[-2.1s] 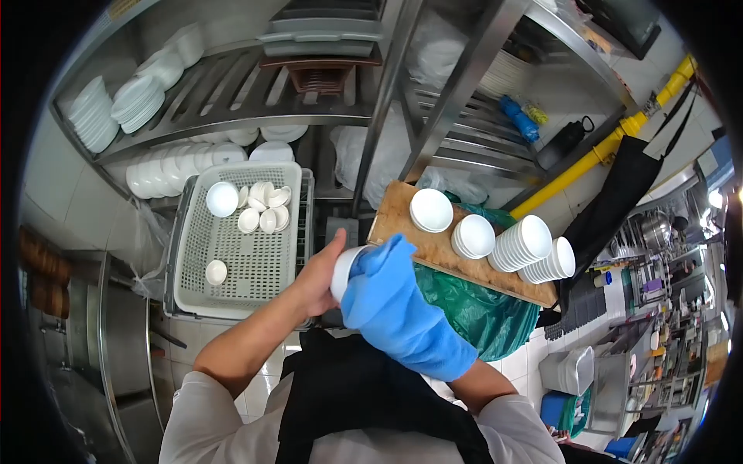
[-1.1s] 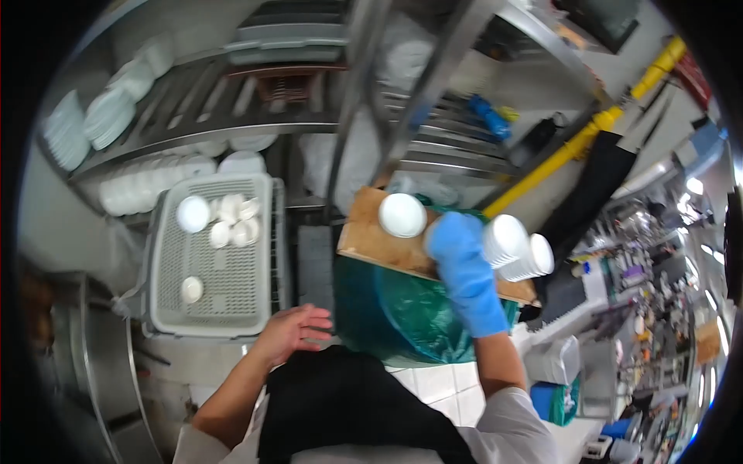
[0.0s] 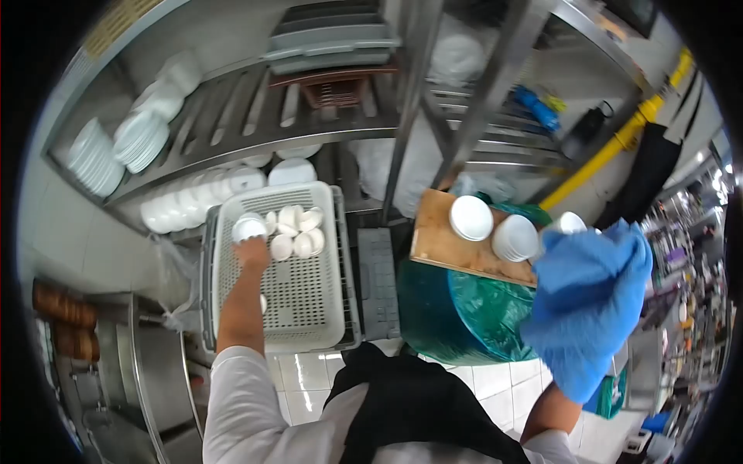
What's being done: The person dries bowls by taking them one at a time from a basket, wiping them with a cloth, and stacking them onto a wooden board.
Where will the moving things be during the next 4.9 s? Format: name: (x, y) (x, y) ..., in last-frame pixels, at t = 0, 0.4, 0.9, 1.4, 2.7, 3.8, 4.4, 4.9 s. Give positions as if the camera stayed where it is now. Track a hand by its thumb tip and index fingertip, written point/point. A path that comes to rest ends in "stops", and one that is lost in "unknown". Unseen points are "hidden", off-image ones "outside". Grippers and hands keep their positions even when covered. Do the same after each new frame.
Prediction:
blue cloth: (586, 302) (488, 344) (445, 344) (475, 345) (447, 329) (470, 314) (458, 333) (463, 335)
white bowl: (248, 229) (249, 235) (247, 232) (255, 266) (392, 310) (427, 302) (405, 305) (417, 304)
left hand: (260, 246)/(258, 244) (267, 255)/(260, 251) (264, 243)/(258, 245) (237, 265)/(245, 259) (355, 288)/(380, 273) (435, 317)/(427, 280) (384, 269)/(413, 279) (419, 307)/(414, 280)
right hand: (643, 257)/(623, 228) (465, 346)/(477, 301) (424, 353)/(413, 311) (436, 358)/(424, 322) (423, 315)/(437, 286) (433, 307)/(431, 274) (438, 301)/(433, 281) (451, 302)/(451, 280)

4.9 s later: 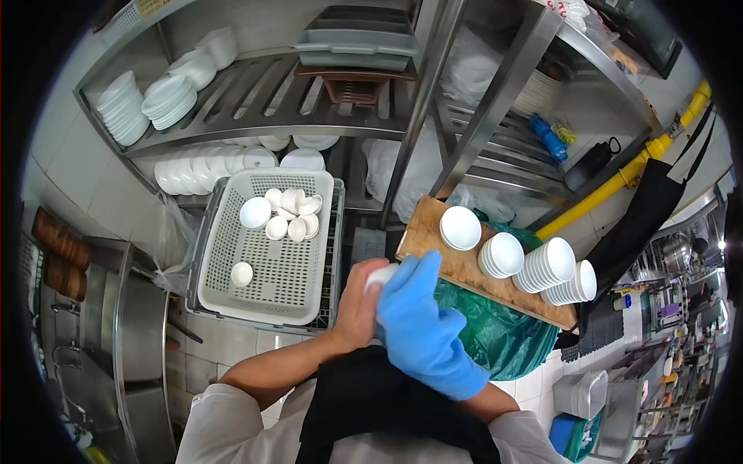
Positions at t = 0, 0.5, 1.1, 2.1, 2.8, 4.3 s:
blue cloth: (424, 328) (456, 339) (522, 282) (470, 345) (454, 359) (413, 303)
white bowl: (381, 284) (403, 297) (493, 256) (509, 252) stops
white bowl: (255, 212) (255, 212) (255, 212) (255, 212) (244, 234) (369, 310)
left hand: (384, 290)/(386, 267) (376, 272)/(404, 305) (386, 309)/(398, 319) (320, 247)/(317, 238) (240, 234)/(240, 231) (386, 297)/(385, 300)
right hand: (417, 294)/(420, 271) (431, 321)/(437, 284) (517, 257)/(513, 247) (466, 326)/(472, 318) (421, 342)/(429, 341) (363, 295)/(355, 252)

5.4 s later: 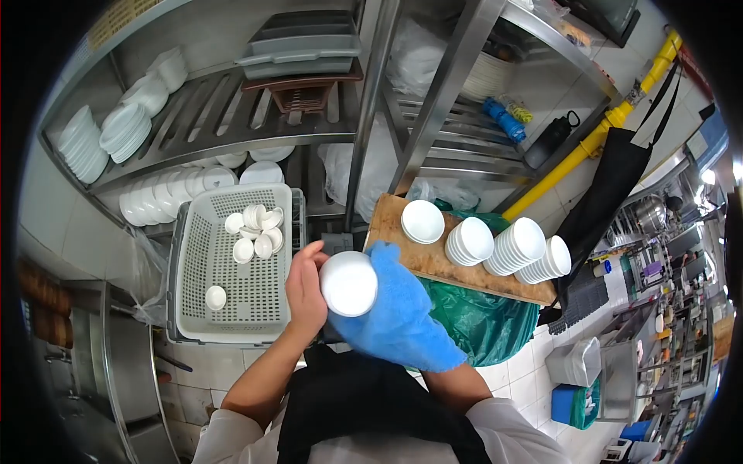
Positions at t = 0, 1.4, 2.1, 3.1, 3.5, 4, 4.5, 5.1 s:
blue cloth: (395, 316) (406, 329) (491, 271) (306, 268) (323, 208) (486, 99) (466, 125) (466, 125)
white bowl: (348, 283) (350, 295) (456, 246) (480, 237) (480, 237) (480, 237) (480, 237) hidden
short stack of white bowls: (423, 222) (423, 222) (423, 222) (423, 222) (423, 222) (423, 222) (405, 220) (473, 228)
left hand: (314, 266)/(328, 251) (337, 260)/(377, 285) (358, 314)/(365, 316) (291, 273)/(292, 249) (401, 232)/(414, 209) (517, 135)/(502, 123) (401, 218)/(397, 219) (474, 218)/(466, 220)
right hand: (354, 307)/(368, 266) (385, 315)/(377, 278) (469, 244)/(470, 235) (393, 331)/(397, 299) (415, 349)/(426, 321) (459, 369)/(469, 351) (498, 350)/(503, 338) (494, 333)/(497, 319)

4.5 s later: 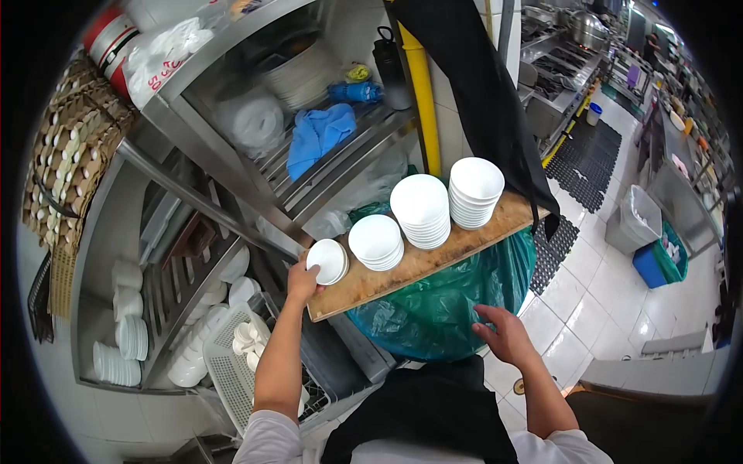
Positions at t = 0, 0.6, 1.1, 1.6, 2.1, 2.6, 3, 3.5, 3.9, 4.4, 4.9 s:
short stack of white bowls: (326, 262) (367, 232) (372, 234) (365, 230) (363, 229) (363, 229) (363, 229) (363, 229) (363, 229) (362, 230) (377, 227)
tall stack of white bowls: (421, 210) (421, 210) (421, 210) (421, 210) (421, 210) (420, 209) (424, 228) (421, 239) (413, 341) (398, 397) (387, 406)
left hand: (318, 266)/(319, 268) (354, 227)/(354, 231) (360, 240)/(366, 234) (357, 239)/(363, 238) (366, 262)/(364, 249) (403, 241)/(400, 227) (403, 262)/(402, 249) (392, 258)/(395, 249) (394, 334)/(406, 324) (380, 362)/(403, 354) (371, 371)/(393, 364)
right hand: (477, 328)/(479, 310) (452, 320)/(452, 300) (432, 297)/(436, 278) (377, 263)/(394, 236) (440, 273)/(439, 259) (442, 240)/(448, 216) (448, 246)/(448, 229) (452, 240)/(443, 230) (454, 348)/(432, 310) (373, 221)/(388, 218) (383, 238)/(382, 237)

